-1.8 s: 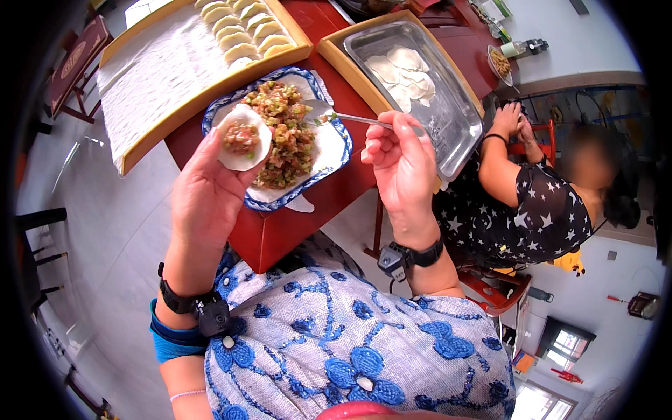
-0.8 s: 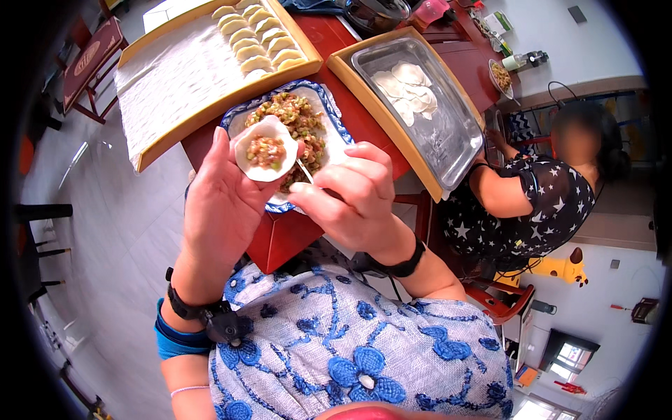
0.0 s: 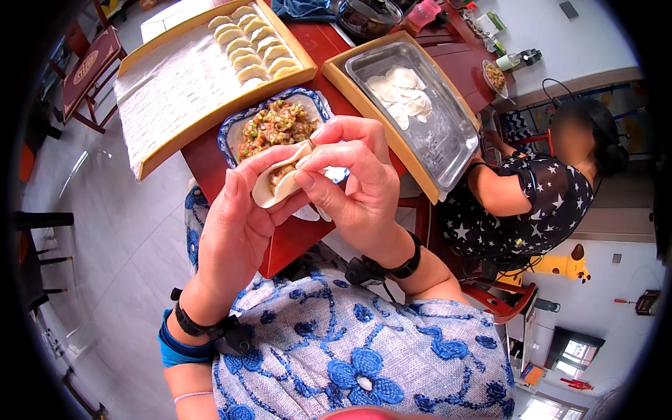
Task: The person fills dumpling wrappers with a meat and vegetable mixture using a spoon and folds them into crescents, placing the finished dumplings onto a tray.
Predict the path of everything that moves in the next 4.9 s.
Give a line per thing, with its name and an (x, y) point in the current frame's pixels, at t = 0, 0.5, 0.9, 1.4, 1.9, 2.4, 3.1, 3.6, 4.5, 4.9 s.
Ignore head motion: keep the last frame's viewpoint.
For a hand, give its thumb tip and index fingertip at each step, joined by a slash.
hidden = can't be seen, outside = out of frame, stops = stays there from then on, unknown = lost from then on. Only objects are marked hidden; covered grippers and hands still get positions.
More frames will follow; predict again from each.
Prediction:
white dumpling wrapper: (281, 176) (287, 174) (271, 169) (302, 162) (302, 167) (300, 164) (298, 160) (193, 47) (190, 38) (203, 27)
left hand: (223, 165)/(290, 146) (287, 200)/(264, 110) (323, 183)/(288, 100) (293, 206)/(285, 99) (290, 177)/(296, 111) (280, 177)/(306, 127) (288, 159)/(292, 146) (189, 41)/(190, 41) (184, 39)/(181, 36) (146, 69)/(149, 59)
right hand: (298, 179)/(307, 163) (304, 169)/(307, 151) (294, 163)/(298, 139) (296, 203)/(293, 114) (278, 190)/(272, 153) (287, 175)/(273, 161) (351, 103)/(261, 114) (385, 145)/(375, 139) (361, 148)/(363, 140) (403, 120)/(401, 121)

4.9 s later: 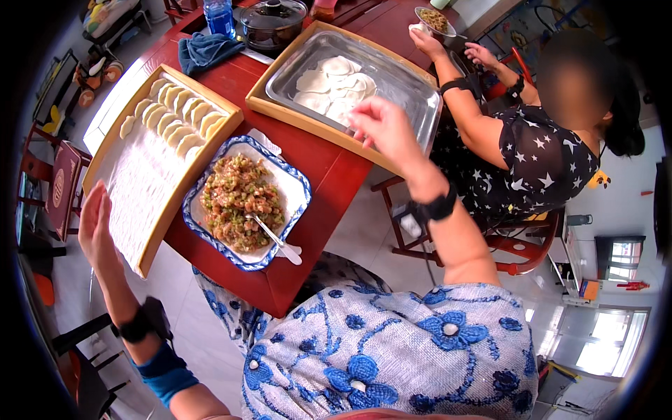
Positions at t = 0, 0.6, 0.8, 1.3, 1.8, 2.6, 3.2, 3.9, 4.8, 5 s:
metal spoon: (271, 233) (271, 233) (271, 233) (271, 233) (269, 223) (298, 185) (302, 183) (262, 194) (242, 244) (251, 226)
white dumpling wrapper: hidden (345, 106) (302, 104) (196, 234) (198, 245) (209, 241) (209, 239) (216, 230) (217, 236) (220, 237)
left hand: (105, 195)/(102, 182) (191, 247)/(195, 231) (243, 249)/(249, 225) (205, 232)/(199, 206) (196, 247)/(197, 221) (202, 247)/(203, 224) (193, 243)/(199, 220) (182, 232)/(206, 207) (184, 240)/(210, 212) (186, 240)/(210, 214)
right hand: (350, 121)/(349, 122) (350, 100)/(353, 97) (315, 99)/(318, 80) (309, 215)/(300, 192) (292, 236)/(284, 227) (308, 174)/(302, 177) (323, 163)/(313, 169) (293, 173)/(277, 177) (278, 243)/(267, 235) (282, 213)/(270, 206)

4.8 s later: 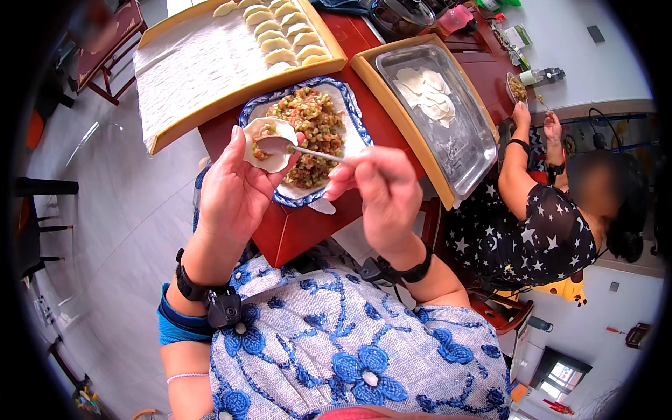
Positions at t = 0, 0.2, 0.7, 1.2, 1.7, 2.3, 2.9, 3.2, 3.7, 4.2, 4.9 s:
metal spoon: (317, 154) (328, 146) (332, 170) hidden hidden hidden (344, 153) stops
white dumpling wrapper: (269, 144) (272, 147) (274, 151) (302, 177) (307, 176) (307, 154) (328, 171) (333, 182) (328, 168) (324, 155) (215, 25)
left hand: (235, 127)/(276, 119) (237, 129)/(275, 121) (235, 120)/(287, 120) (297, 147)/(317, 146) (252, 123)/(320, 135) (345, 195)/(323, 98) (312, 209)/(320, 116) (314, 191)/(332, 129) (281, 151)/(311, 120) (309, 171)/(314, 128) (215, 21)/(215, 20)
right hand: (354, 172)/(347, 160) (369, 150)/(357, 140) (328, 203)/(338, 170) (315, 199)/(321, 194) (311, 169)/(318, 152) (324, 153)/(330, 137) (306, 204)/(293, 145) (306, 192)/(303, 168) (296, 163)/(283, 157) (367, 108)/(293, 106) (411, 150)/(397, 141)

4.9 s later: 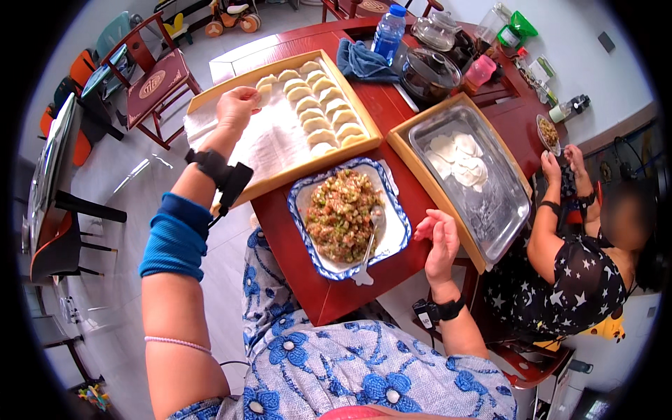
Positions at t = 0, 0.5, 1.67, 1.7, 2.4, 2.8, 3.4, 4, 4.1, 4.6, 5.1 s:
metal spoon: (371, 241) (371, 241) (371, 241) (371, 241) (371, 241) (371, 241) (397, 248) (381, 232) (382, 226) (390, 233) (381, 235)
white dumpling wrapper: (259, 98) (275, 90) stops
white dumpling wrapper: hidden hidden (440, 165) (439, 164) (378, 179) (272, 229) (285, 245) (301, 244) (301, 243) (295, 243) (293, 243)
left hand: (259, 93)/(259, 91) (270, 86)/(273, 83) (245, 203)/(250, 195) (245, 208)/(250, 200) (332, 210)/(364, 216) (265, 220)/(278, 206) (281, 238)/(291, 223) (296, 236)/(305, 223) (296, 236)/(306, 223) (288, 235)/(299, 222) (289, 237)/(300, 223)
right hand: (442, 222)/(431, 212) (438, 227)/(431, 217) (451, 161)/(454, 156) (451, 160)/(453, 156) (399, 194)/(395, 188) (382, 278)/(372, 266) (410, 251)/(417, 246) (393, 239)/(394, 236) (399, 232)/(401, 231) (404, 221)/(406, 220) (399, 232)/(399, 231)

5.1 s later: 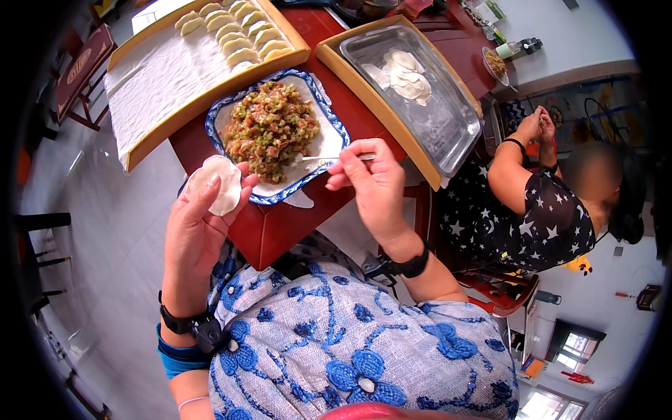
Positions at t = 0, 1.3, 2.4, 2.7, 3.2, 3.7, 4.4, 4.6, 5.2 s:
metal spoon: (326, 157) (338, 145) (347, 127) (349, 109) (274, 174) (272, 160) (306, 121) (298, 131) (301, 165)
white dumpling wrapper: (219, 185) (217, 175) (230, 138) (251, 131) (253, 132) (251, 133) (247, 141) (246, 140) (251, 156)
left hand: (213, 177)/(226, 160) (210, 164)/(224, 147) (211, 127)/(233, 110) (224, 116)/(250, 105) (218, 122)/(256, 107) (217, 122)/(255, 106) (203, 123)/(250, 106) (200, 124)/(251, 107) (200, 126)/(263, 115)
right hand: (348, 153)/(347, 152) (368, 142)/(356, 141) (387, 125)/(374, 124) (399, 121)/(382, 112) (297, 218)/(282, 202) (301, 195)/(292, 188) (356, 117)/(341, 109) (346, 126)/(334, 118) (293, 199)/(302, 178)

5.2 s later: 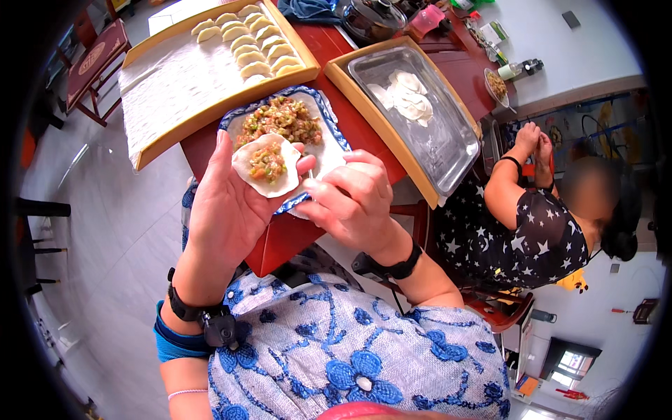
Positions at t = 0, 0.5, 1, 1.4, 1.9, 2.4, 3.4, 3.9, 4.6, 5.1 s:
white dumpling wrapper: (267, 165) (284, 188) (277, 207) (259, 195) (262, 211) (285, 205) (286, 173) (204, 50) (210, 41) (216, 37)
left hand: (222, 133)/(280, 129) (243, 142)/(305, 154) (212, 149)/(293, 143) (310, 239)/(276, 123) (242, 275)/(257, 134) (264, 232)/(288, 146) (280, 182)/(284, 151) (199, 43)/(203, 45) (206, 43)/(203, 44) (183, 68)/(187, 61)
right hand: (303, 208)/(313, 188) (300, 198)/(306, 187) (290, 199)/(294, 177) (284, 188)/(288, 174) (268, 246)/(251, 164) (257, 216)/(257, 194) (337, 126)/(264, 119) (394, 142)/(378, 132) (374, 149)/(365, 144) (407, 108)/(403, 105)

